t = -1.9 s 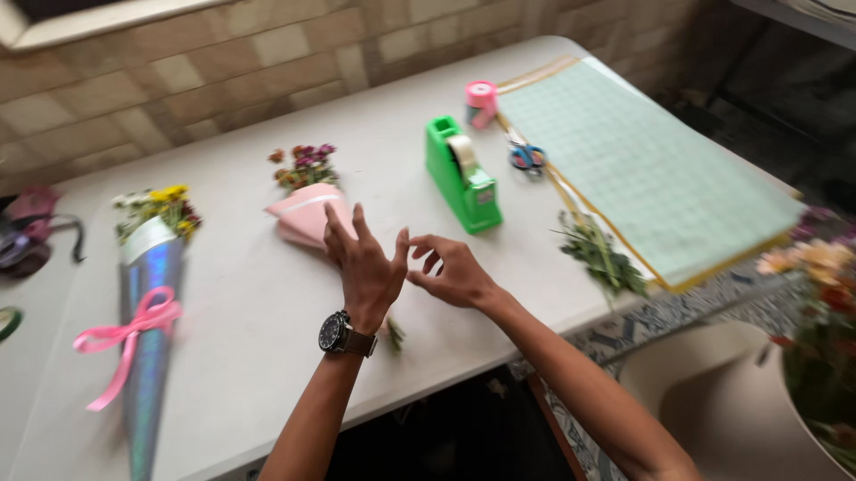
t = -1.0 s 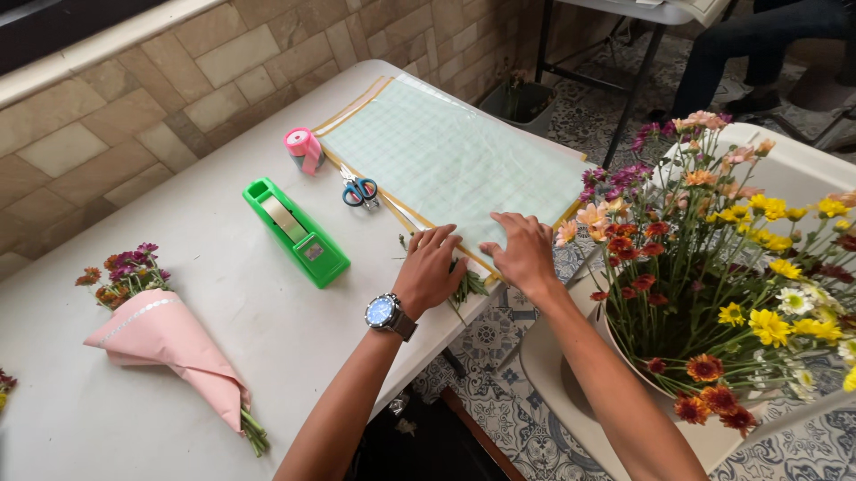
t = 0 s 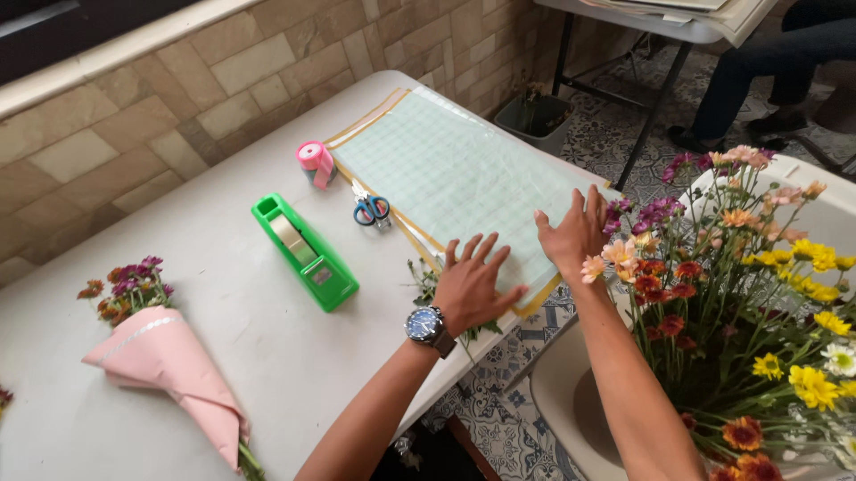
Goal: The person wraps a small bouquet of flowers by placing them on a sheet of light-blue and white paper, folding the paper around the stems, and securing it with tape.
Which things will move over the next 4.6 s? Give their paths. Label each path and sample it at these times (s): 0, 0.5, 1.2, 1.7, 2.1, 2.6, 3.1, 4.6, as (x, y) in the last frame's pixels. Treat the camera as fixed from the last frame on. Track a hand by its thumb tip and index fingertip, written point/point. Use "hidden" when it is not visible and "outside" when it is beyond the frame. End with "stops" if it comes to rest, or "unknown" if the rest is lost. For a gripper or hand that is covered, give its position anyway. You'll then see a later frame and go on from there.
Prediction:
light-blue gold-edged wrapping sheet: (461, 180) (452, 179) (450, 178) (431, 184) (430, 184) (431, 186) (443, 191) (361, 155)
white plaid wrapping sheet: hidden hidden hidden (481, 183) (488, 173) (485, 173) (487, 148) (522, 131)
left hand: (522, 286)/(507, 251) (540, 295)/(520, 250) (501, 265)/(476, 192) (477, 271)/(457, 219) (437, 226)/(430, 231) (448, 226)/(429, 221) (458, 238)/(444, 211) (334, 207)/(313, 164)
right hand: (536, 214)/(572, 192) (542, 212)/(588, 187) (493, 233)/(490, 193) (474, 236)/(498, 209) (474, 236)/(522, 199) (497, 231)/(511, 203) (530, 193)/(520, 205) (619, 163)/(625, 148)

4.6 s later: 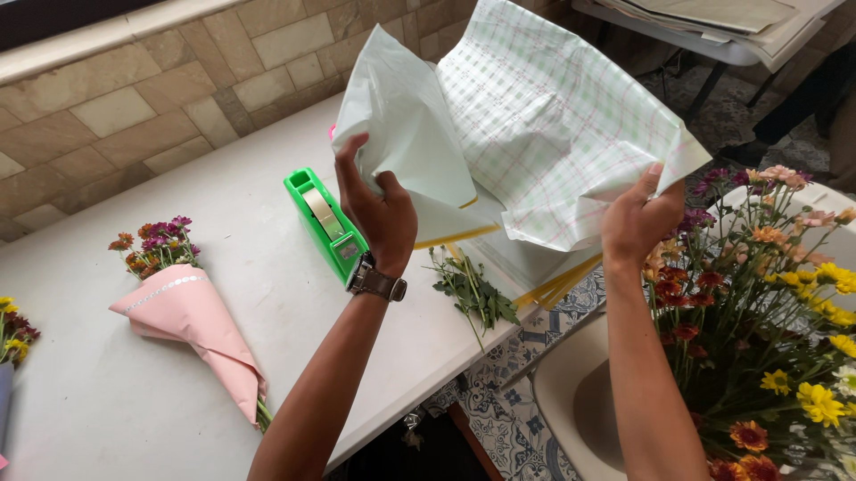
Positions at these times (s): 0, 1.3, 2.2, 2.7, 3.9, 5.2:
light-blue gold-edged wrapping sheet: (408, 134) (526, 135) (452, 142) (434, 158) (471, 182) (494, 205)
white plaid wrapping sheet: (562, 127) (593, 95) (592, 114) (555, 135) (558, 196) (480, 178)
left hand: (377, 181)/(364, 136) (555, 213)/(518, 171) (505, 157)/(495, 114) (494, 199)/(483, 145) (481, 152)/(464, 70) (412, 241)/(402, 194)
right hand: (655, 166)/(661, 153) (675, 164)/(682, 122) (652, 146)/(676, 119) (617, 197)/(633, 201) (473, 211)/(455, 181) (605, 178)/(611, 173)

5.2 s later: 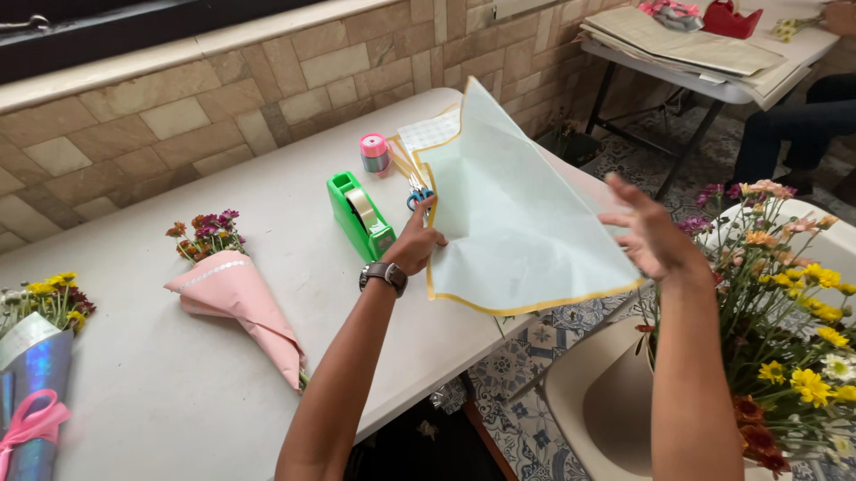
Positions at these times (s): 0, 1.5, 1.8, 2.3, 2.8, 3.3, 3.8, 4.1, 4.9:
pink-wrapped flower bouquet: (238, 294) (238, 294) (238, 294) (238, 294) (238, 294) (238, 294) (238, 294) (238, 294) (173, 304)
light-blue gold-edged wrapping sheet: (508, 220) (358, 289) (362, 306) (356, 341) (356, 341) (347, 322) (345, 313) (354, 314) (320, 319)
green tape dispenser: (360, 216) (360, 216) (360, 216) (358, 211) (337, 156) (330, 143) (323, 153) stops
left hand: (442, 239)/(433, 198) (205, 311)/(231, 281) (247, 289)/(247, 309) (392, 269)/(370, 228) (356, 211)/(341, 181) (360, 231)/(347, 216) (215, 295)/(195, 282) (251, 333)/(235, 349) (194, 316)/(178, 332)
right hand: (620, 179)/(622, 182) (372, 277)/(360, 257) (376, 258)/(397, 263) (363, 242)/(394, 230) (339, 185)/(360, 172) (336, 176)/(355, 153) (346, 269)/(341, 247) (360, 277)/(354, 261) (352, 278)/(351, 259)

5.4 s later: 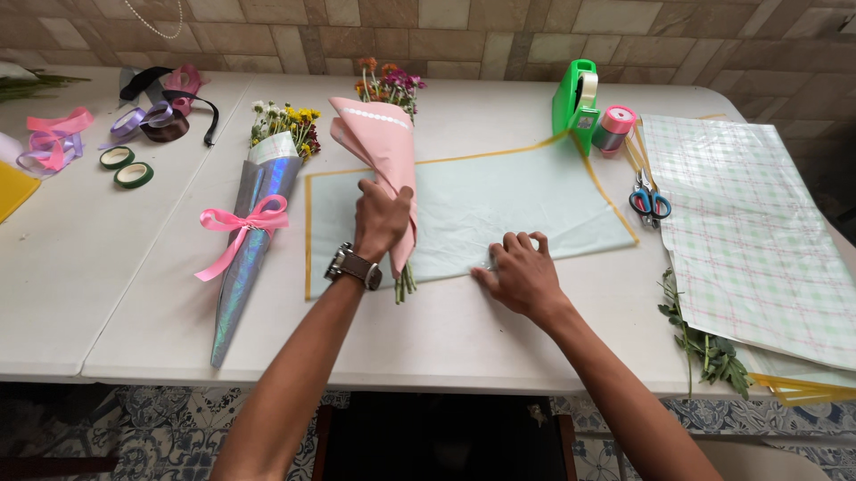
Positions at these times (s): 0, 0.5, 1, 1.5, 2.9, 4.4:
pink-wrapped flower bouquet: (385, 163) (455, 165) (467, 175) (437, 184) (449, 188) (458, 191)
left hand: (407, 189)/(377, 187) (473, 202)/(449, 200) (483, 216)/(457, 212) (472, 236)/(445, 202) (470, 242)/(442, 201) (446, 240)/(450, 218)
right hand: (480, 270)/(491, 253) (496, 267)/(495, 246) (485, 241)/(487, 221) (480, 269)/(468, 226) (563, 284)/(545, 266) (453, 226)/(475, 204)

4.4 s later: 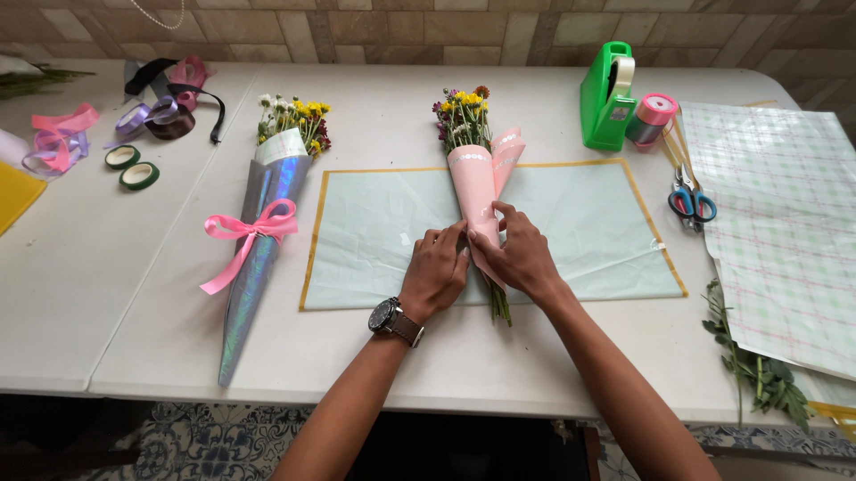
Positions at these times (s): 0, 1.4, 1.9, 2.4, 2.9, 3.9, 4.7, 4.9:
pink-wrapped flower bouquet: (477, 194) (510, 205) stops
light-blue gold-edged wrapping sheet: (481, 234) (445, 262) (461, 253) (469, 240) (468, 242) (549, 235) stops
left hand: (465, 248)/(469, 224) (417, 304)/(414, 288) (433, 251)/(432, 239) (444, 276)/(439, 261) (433, 276)/(436, 259) (465, 249)/(467, 238) (476, 261)/(470, 252) (475, 262)/(471, 256)
right hand: (473, 232)/(496, 207) (430, 310)/(432, 294) (457, 263)/(465, 267) (454, 271)/(456, 265) (451, 286)/(454, 281) (480, 274)/(477, 260) (485, 283)/(478, 283) (483, 306)/(474, 295)

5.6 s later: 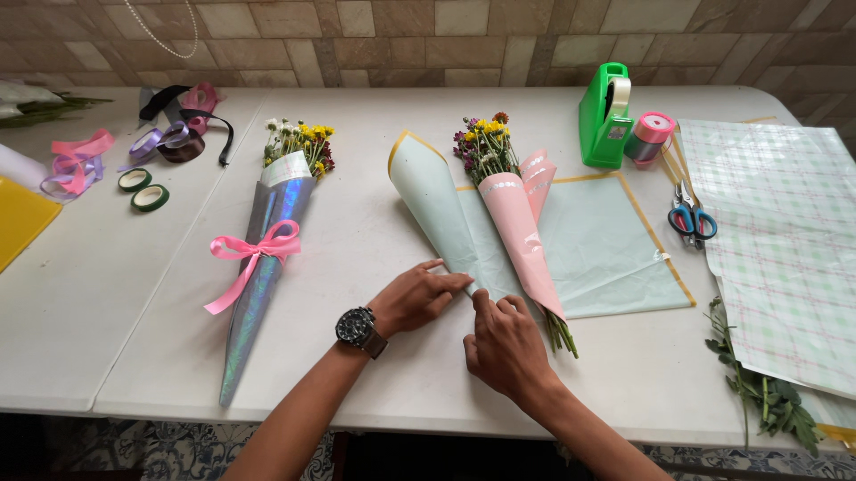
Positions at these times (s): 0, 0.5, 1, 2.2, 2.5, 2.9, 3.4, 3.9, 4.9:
light-blue gold-edged wrapping sheet: (551, 247) (549, 243) (550, 242) (563, 248) (570, 252) (558, 244) (558, 245) (548, 237) (535, 219)
left hand: (443, 293)/(473, 280) (404, 226)/(428, 219) (375, 195)/(397, 187) (508, 278)/(480, 277) (583, 290)/(497, 260) (552, 295)/(512, 252) (550, 296)/(515, 255) (552, 297)/(511, 253) (548, 305)/(513, 255)
right hand: (482, 335)/(477, 297) (486, 325)/(481, 309) (493, 327)/(485, 308) (532, 330)/(516, 302) (630, 289)/(663, 273) (636, 284)/(693, 276) (667, 252)/(672, 250) (597, 183)/(595, 177) (499, 281)/(543, 203)

